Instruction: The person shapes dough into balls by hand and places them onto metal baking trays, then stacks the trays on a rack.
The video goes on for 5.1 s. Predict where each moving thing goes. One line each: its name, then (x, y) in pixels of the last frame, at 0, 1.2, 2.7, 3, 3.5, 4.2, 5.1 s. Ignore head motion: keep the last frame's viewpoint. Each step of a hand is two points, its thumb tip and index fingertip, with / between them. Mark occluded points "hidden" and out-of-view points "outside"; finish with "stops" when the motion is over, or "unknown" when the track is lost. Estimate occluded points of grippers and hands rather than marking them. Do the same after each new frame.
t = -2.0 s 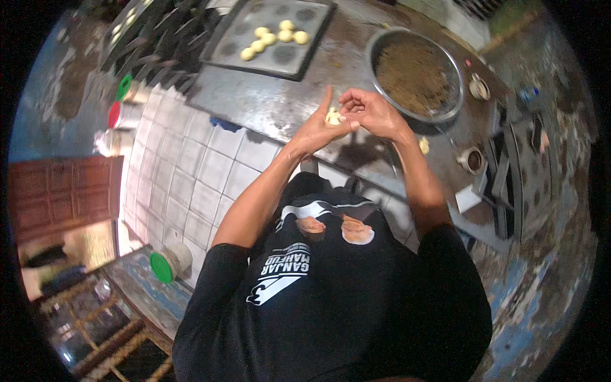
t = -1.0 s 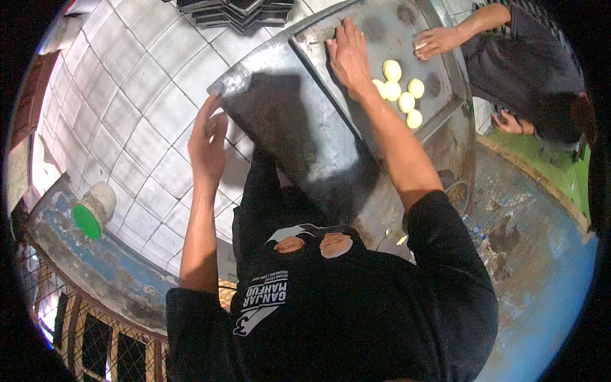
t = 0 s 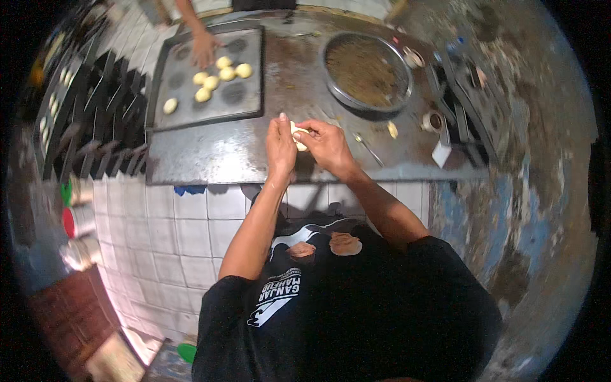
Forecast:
pale yellow dough ball: (299, 136) (335, 90) (301, 130) (232, 118) (203, 99) (177, 82) (177, 82)
pale yellow dough ball: (200, 78) (200, 78) (200, 78) (200, 78) (204, 75) (209, 71) (327, 134)
left hand: (285, 113)/(297, 122) (348, 99)/(336, 85) (319, 124)/(316, 115) (217, 101)/(228, 94) (160, 136)/(159, 134) (185, 97)/(185, 94) (339, 139)/(337, 123)
right hand: (297, 138)/(298, 128) (356, 105)/(352, 101) (324, 119)/(318, 107) (225, 108)/(218, 111) (173, 86)/(173, 74) (202, 76)/(206, 65) (345, 102)/(344, 98)

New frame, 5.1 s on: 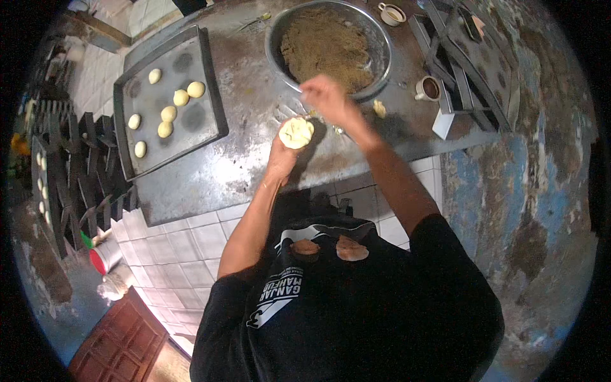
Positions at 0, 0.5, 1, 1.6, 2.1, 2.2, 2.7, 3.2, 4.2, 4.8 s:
pale yellow dough ball: (296, 133) (290, 89) (317, 84) (315, 143) (232, 161) (218, 167) (201, 143) (189, 124) stops
pale yellow dough ball: (180, 97) (180, 97) (180, 97) (180, 97) (180, 97) (180, 97) (180, 97) (187, 105) (303, 142) (293, 89)
left hand: (307, 141)/(302, 121) (307, 89)/(294, 77) (335, 96)/(318, 73) (330, 139)/(325, 125) (205, 160)/(221, 140) (191, 158)/(205, 143) (157, 176)/(158, 171) (166, 169)/(168, 162) (310, 141)/(307, 128) (309, 92)/(295, 77)
right hand: (304, 96)/(302, 89) (317, 80)/(316, 74) (343, 78)/(345, 60) (336, 138)/(332, 119) (220, 173)/(224, 155) (208, 145)/(205, 156) (198, 122)/(188, 107) (187, 104)/(192, 98) (304, 119)/(301, 114) (324, 66)/(316, 68)

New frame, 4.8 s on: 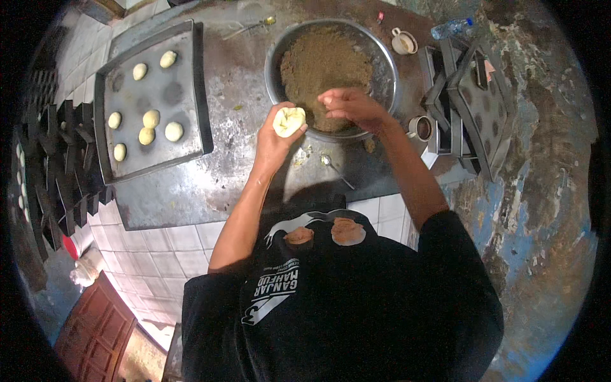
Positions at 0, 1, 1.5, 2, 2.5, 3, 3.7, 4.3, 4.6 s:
pale yellow dough ball: (289, 121) (313, 194) (228, 194) (193, 138) (170, 95) stops
pale yellow dough ball: (151, 118) (151, 118) (151, 118) (151, 118) (153, 122) (242, 213) (285, 179) (288, 128) (295, 114)
left hand: (306, 127)/(292, 106) (331, 203)/(324, 177) (204, 195)/(220, 166) (141, 195)/(135, 184) (143, 188)/(141, 178) (229, 184)/(249, 185) (294, 184)/(286, 160) (308, 137)/(295, 115) (310, 119)/(295, 96)
right hand: (327, 101)/(317, 99) (337, 212)/(334, 176) (218, 195)/(222, 180) (169, 91)/(173, 75) (162, 115)/(155, 106) (244, 214)/(239, 199) (293, 166)/(290, 157) (306, 119)/(306, 115) (338, 92)/(330, 76)

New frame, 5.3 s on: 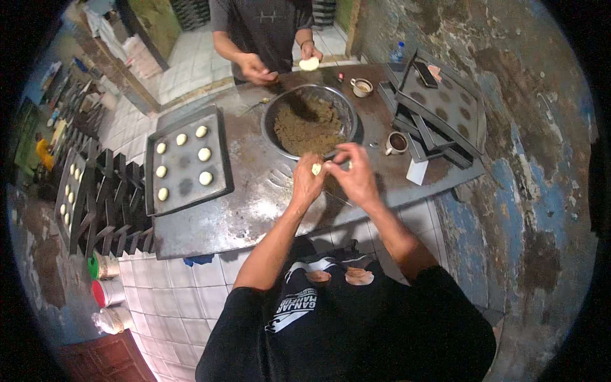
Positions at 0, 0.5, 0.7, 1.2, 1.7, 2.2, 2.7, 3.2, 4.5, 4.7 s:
pale yellow dough ball: (317, 169) (277, 198) (266, 203) (188, 193) (187, 177) (185, 186) (185, 186) (185, 186) (185, 186) (196, 182)
square metal baking tray: (186, 160) (186, 160) (186, 160) (186, 160) (186, 160) (186, 160) (186, 160) (186, 160) (187, 163) (200, 157)
left hand: (327, 160)/(321, 159) (295, 199)/(293, 197) (257, 201)/(281, 193) (183, 196)/(188, 182) (166, 223)/(167, 219) (163, 249)/(164, 245) (194, 218)/(195, 211) (190, 255)/(193, 250) (163, 208)/(159, 203) (162, 205)/(160, 195)
right hand: (333, 164)/(338, 148) (293, 200)/(288, 187) (264, 192)/(267, 185) (186, 194)/(186, 193) (184, 181)/(189, 172) (171, 167)/(179, 165) (306, 131)/(305, 129) (299, 143)/(298, 141) (207, 165)/(214, 147) (253, 182)/(262, 172)

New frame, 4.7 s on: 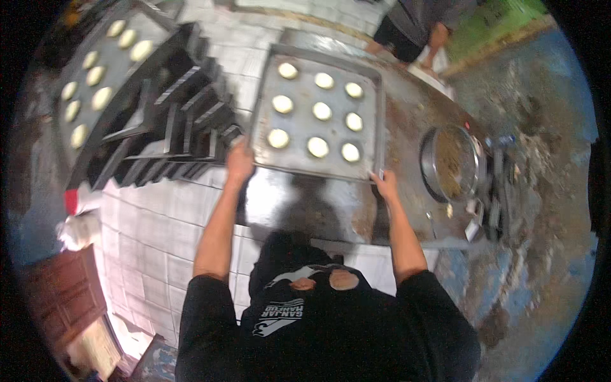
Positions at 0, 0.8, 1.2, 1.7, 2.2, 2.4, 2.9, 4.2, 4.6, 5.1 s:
pale yellow dough ball: (278, 138) (80, 191) (42, 135) (48, 131) stops
pale yellow dough ball: (282, 104) (82, 98) (52, 92) (59, 90) stops
pale yellow dough ball: (350, 152) (239, 192) (87, 105) (91, 102) stops
pale yellow dough ball: (354, 121) (250, 85) (104, 56) (109, 56) stops
pale yellow dough ball: (318, 147) (154, 189) (64, 121) stops
square metal baking tray: (319, 114) (152, 101) (75, 88) (81, 76) stops
left hand: (250, 151)/(247, 134) (62, 215)/(53, 182) (31, 146)/(38, 136) (64, 185)/(75, 167) (76, 193)/(81, 183) (114, 220)/(118, 218) (170, 253)/(172, 254) (229, 303)/(229, 289) (182, 291)/(164, 248) (332, 226)/(329, 188)
right hand: (372, 176)/(379, 169) (342, 207)/(347, 150) (114, 100)/(139, 62) (164, 120)/(164, 128) (167, 142)/(172, 147) (218, 215)/(227, 218) (312, 296)/(318, 295) (312, 322)/(316, 318) (350, 273)/(354, 264) (436, 138)/(424, 138)

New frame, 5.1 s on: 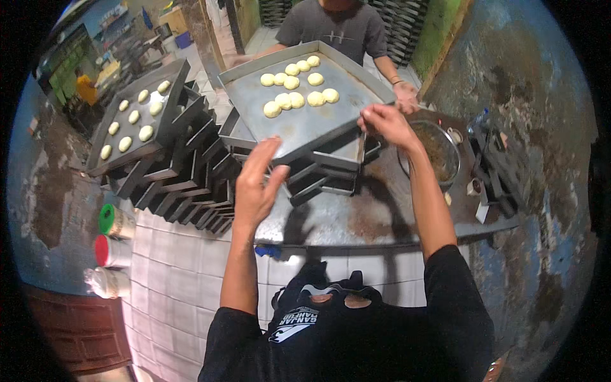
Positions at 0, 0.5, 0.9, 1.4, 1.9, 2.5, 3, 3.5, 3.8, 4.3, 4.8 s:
pale yellow dough ball: (330, 95) (351, 88) (429, 166) (425, 208) (420, 156) (427, 150) (472, 179) (468, 199) (466, 191) (289, 133) (271, 135)
left hand: (285, 169)/(276, 143) (314, 135)/(310, 125) (406, 156)/(412, 167) (412, 219)/(407, 209) (422, 173)/(413, 163) (424, 163)/(415, 155) (458, 183)/(450, 174) (448, 198)/(440, 197) (432, 181)/(430, 170) (302, 196)/(274, 184) (295, 186)/(280, 170)
right hand: (366, 113)/(361, 119) (359, 93)/(360, 79) (412, 181)/(415, 167) (422, 210)/(420, 204) (417, 155)/(414, 150) (424, 168)/(422, 157) (456, 184)/(459, 172) (452, 205)/(448, 200) (436, 197)/(430, 184) (287, 135)/(276, 121) (284, 94)/(276, 99)

